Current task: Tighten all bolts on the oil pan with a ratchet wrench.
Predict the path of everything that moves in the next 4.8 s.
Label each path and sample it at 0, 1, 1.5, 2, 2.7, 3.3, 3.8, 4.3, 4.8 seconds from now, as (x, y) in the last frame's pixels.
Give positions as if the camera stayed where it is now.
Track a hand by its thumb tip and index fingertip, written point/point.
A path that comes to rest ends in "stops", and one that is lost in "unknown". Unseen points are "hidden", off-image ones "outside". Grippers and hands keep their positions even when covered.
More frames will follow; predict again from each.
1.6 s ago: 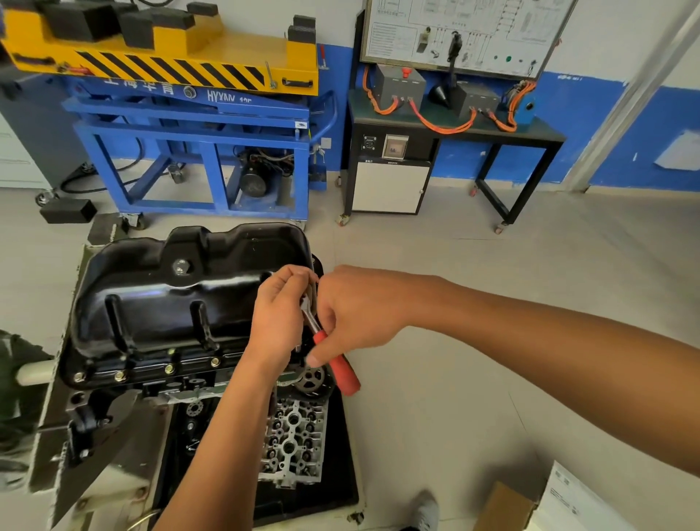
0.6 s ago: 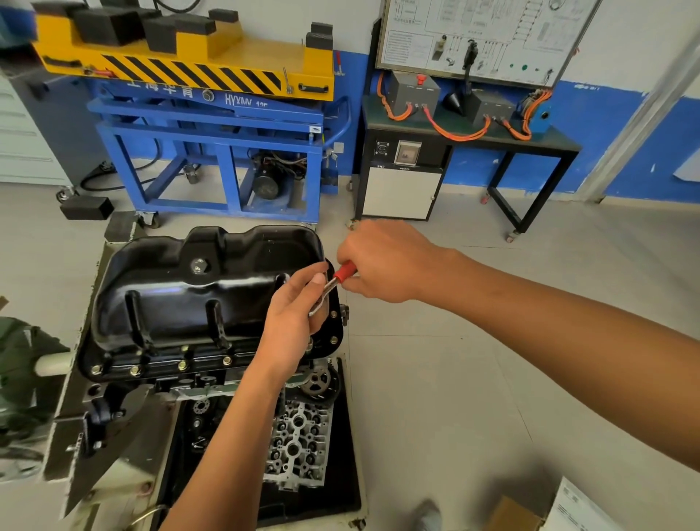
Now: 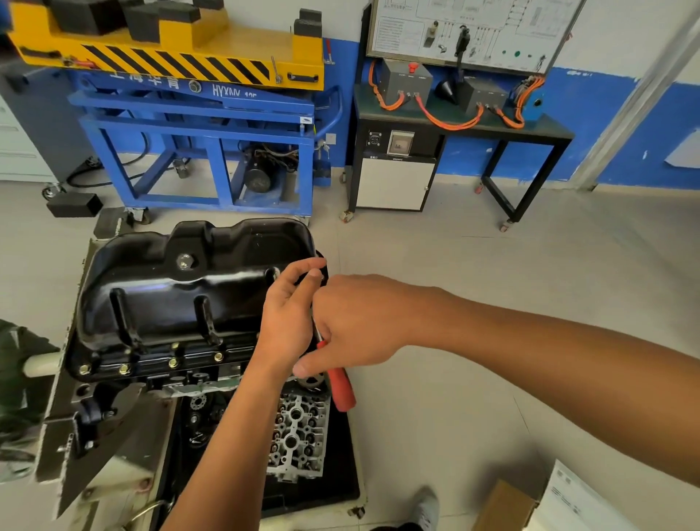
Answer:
red-handled ratchet wrench: (330, 363) (332, 264) (332, 366) (352, 290) (343, 271) (332, 330) (333, 267) (336, 327) (333, 347)
left hand: (317, 268)/(330, 261) (323, 269)/(322, 252) (319, 270)/(338, 267) (312, 272)/(335, 266) (312, 262)/(326, 262) (308, 273)/(329, 277) (321, 263)/(342, 262) (317, 270)/(329, 276) (318, 279)/(335, 284)
right hand: (294, 367)/(350, 348) (330, 264)/(344, 265) (299, 356)/(351, 345) (350, 290)/(368, 276) (336, 274)/(363, 272) (319, 350)/(356, 324) (341, 246)/(346, 252) (321, 331)/(374, 326) (312, 377)/(362, 343)

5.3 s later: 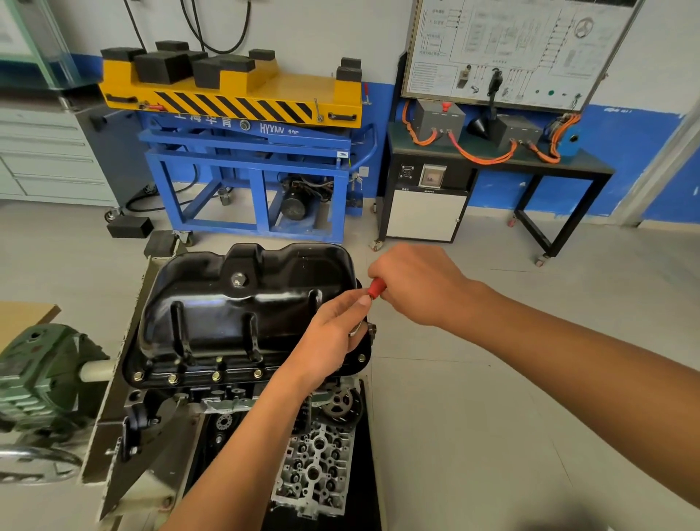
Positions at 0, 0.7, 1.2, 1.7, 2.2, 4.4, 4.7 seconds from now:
red-handled ratchet wrench: (374, 289) (386, 341) (359, 366) (384, 302) (383, 305) (341, 389) (380, 361)
left hand: (368, 295)/(384, 295) (359, 291)/(377, 303) (358, 297)/(377, 304) (363, 294)/(383, 292) (352, 286)/(364, 281) unknown
right hand: (382, 279)/(383, 285) (372, 348)/(419, 347) (341, 377)/(392, 365) (390, 291)/(400, 295) (376, 306)/(409, 308) (314, 377)/(345, 379) (369, 386)/(409, 356)

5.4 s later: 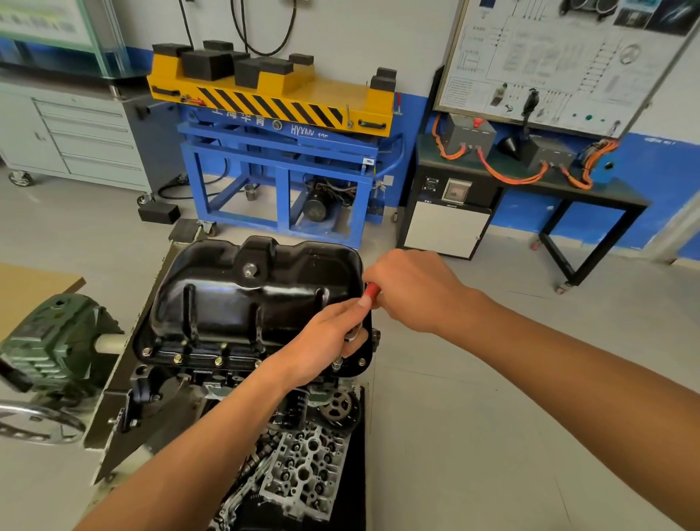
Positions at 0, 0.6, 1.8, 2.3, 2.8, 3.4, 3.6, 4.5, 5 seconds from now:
red-handled ratchet wrench: (371, 292) (368, 375) (378, 298) (378, 315) (342, 396) (390, 341) (378, 304) (359, 377) (354, 387)
left hand: (371, 295)/(388, 308) (371, 310)/(384, 316) (373, 298)/(390, 304) (365, 299)/(373, 290) (367, 330)/(371, 318) (363, 302)/(384, 302) (368, 302)/(387, 303) (359, 302)/(371, 313) (366, 299)/(387, 309)
right hand: (376, 286)/(380, 293) (350, 381)/(398, 383) (389, 284)/(394, 285) (375, 318)/(412, 311) (316, 380)/(331, 378) (384, 359)/(404, 345) (387, 292)/(390, 291) (340, 369)/(384, 371) (327, 390)/(365, 380)

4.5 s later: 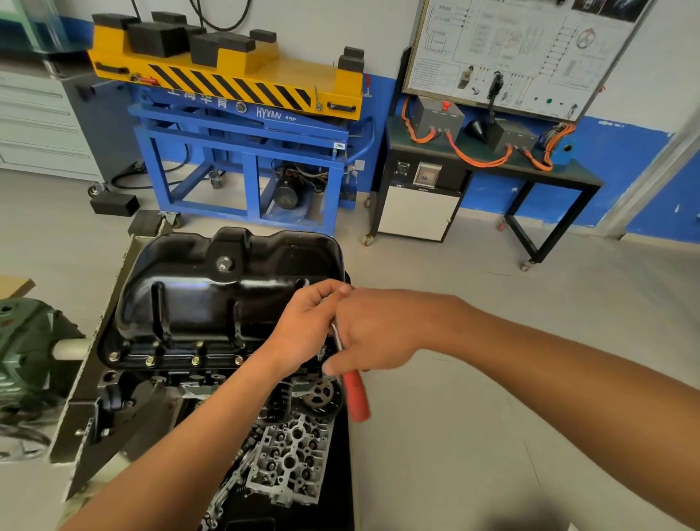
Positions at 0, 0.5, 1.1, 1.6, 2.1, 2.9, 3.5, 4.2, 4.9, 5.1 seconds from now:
red-handled ratchet wrench: (346, 367) (341, 377) (348, 280) (366, 328) (326, 387) (345, 286) (374, 331) (343, 355) (357, 281) (375, 308)
left hand: (341, 291)/(354, 301) (348, 288)/(370, 297) (344, 278)/(369, 293) (340, 282)/(352, 278) (344, 293)/(362, 304) (343, 284)/(352, 309) (359, 288)/(370, 298) (344, 286)/(359, 303) (361, 292)/(366, 280) (346, 275)/(362, 282)
right hand: (326, 361)/(371, 360) (315, 383)/(353, 370) (363, 267)/(358, 270) (353, 329)/(396, 323) (298, 384)/(330, 377) (361, 262)/(364, 276) (359, 334)/(404, 331) (323, 382)/(367, 361) (350, 292)/(360, 281) (365, 317)/(391, 317)

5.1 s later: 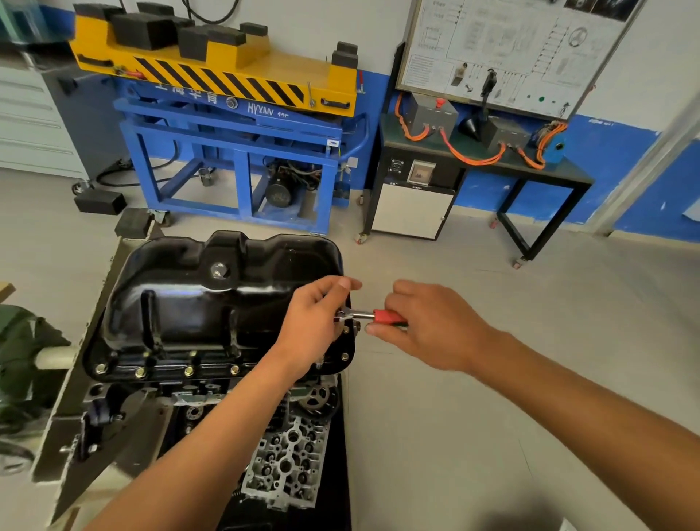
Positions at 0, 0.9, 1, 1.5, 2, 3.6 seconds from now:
red-handled ratchet wrench: (377, 315) (342, 305) (318, 311) (316, 341) (297, 374) (282, 398)
left hand: (347, 281)/(363, 288) (305, 251)/(320, 273) (280, 256)/(296, 279) (282, 293)/(296, 310) (287, 293)/(302, 305) (290, 300)/(313, 314)
right hand: (367, 325)/(393, 324) (338, 321)/(387, 329) (314, 326)/(366, 331) (311, 356)/(361, 359) (275, 403)/(332, 397) (254, 380)/(295, 390)

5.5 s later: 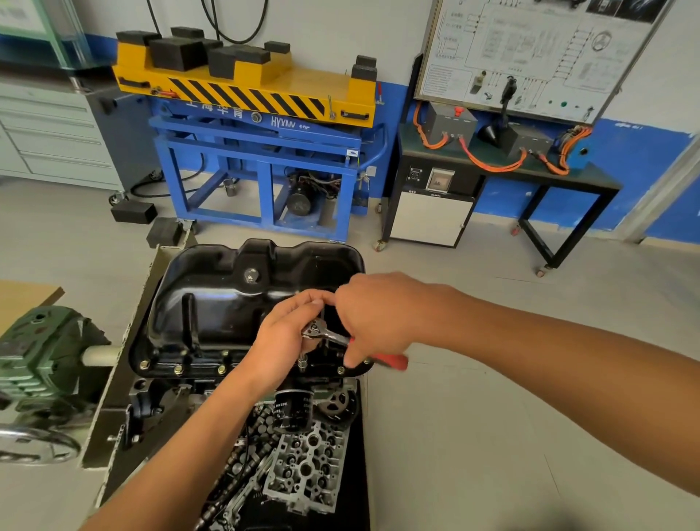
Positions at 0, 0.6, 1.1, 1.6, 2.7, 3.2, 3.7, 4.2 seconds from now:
red-handled ratchet wrench: (350, 344) (329, 294) (308, 388) (344, 355) (317, 376) (348, 345) (328, 291) (337, 353)
left hand: (319, 300)/(335, 302) (326, 296)/(339, 291) (310, 319)/(318, 316) (315, 306)/(327, 298) (327, 305)/(343, 315) (322, 302)/(344, 305) (322, 293)/(341, 309) (330, 294)/(345, 304)
right hand: (342, 358)/(371, 338) (332, 293)/(343, 296) (284, 360)/(314, 377) (327, 368)/(358, 353) (296, 349)/(333, 367) (347, 347)/(363, 338) (341, 286)/(334, 285) (319, 355)/(365, 352)

